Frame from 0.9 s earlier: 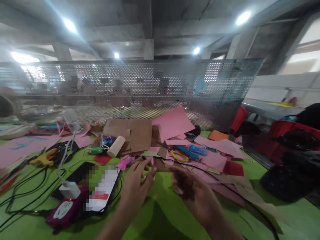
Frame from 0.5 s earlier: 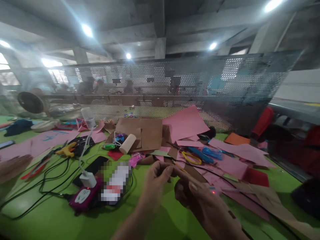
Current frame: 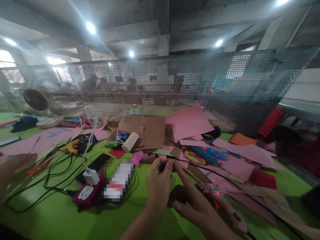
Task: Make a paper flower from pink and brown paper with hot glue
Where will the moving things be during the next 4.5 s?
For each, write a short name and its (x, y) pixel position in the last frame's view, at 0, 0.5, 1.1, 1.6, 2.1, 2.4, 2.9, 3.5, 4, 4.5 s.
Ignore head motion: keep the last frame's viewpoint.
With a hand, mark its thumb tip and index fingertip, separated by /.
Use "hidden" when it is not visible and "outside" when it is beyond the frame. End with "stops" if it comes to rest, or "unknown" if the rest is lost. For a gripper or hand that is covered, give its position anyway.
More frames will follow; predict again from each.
pink paper flower with brown stem: (173, 165) (169, 166) (166, 171) (167, 171) (167, 170) (168, 173) (170, 173) (165, 169) stops
left hand: (172, 159)/(173, 167) (168, 163)/(168, 167) (168, 167)/(165, 170) (167, 167)/(164, 171) (166, 171)/(164, 174) (164, 171)/(162, 174) (166, 176)/(165, 175) (167, 172)/(165, 173) (166, 169)/(165, 168) (165, 168)/(164, 172)
right hand: (173, 200)/(174, 165) (173, 205)/(170, 168) (176, 201)/(168, 172) (174, 197)/(168, 171) (176, 208)/(165, 175) (173, 215)/(164, 176) (171, 212)/(166, 177) (178, 197)/(169, 174) (178, 200)/(169, 171) (176, 204)/(168, 171)

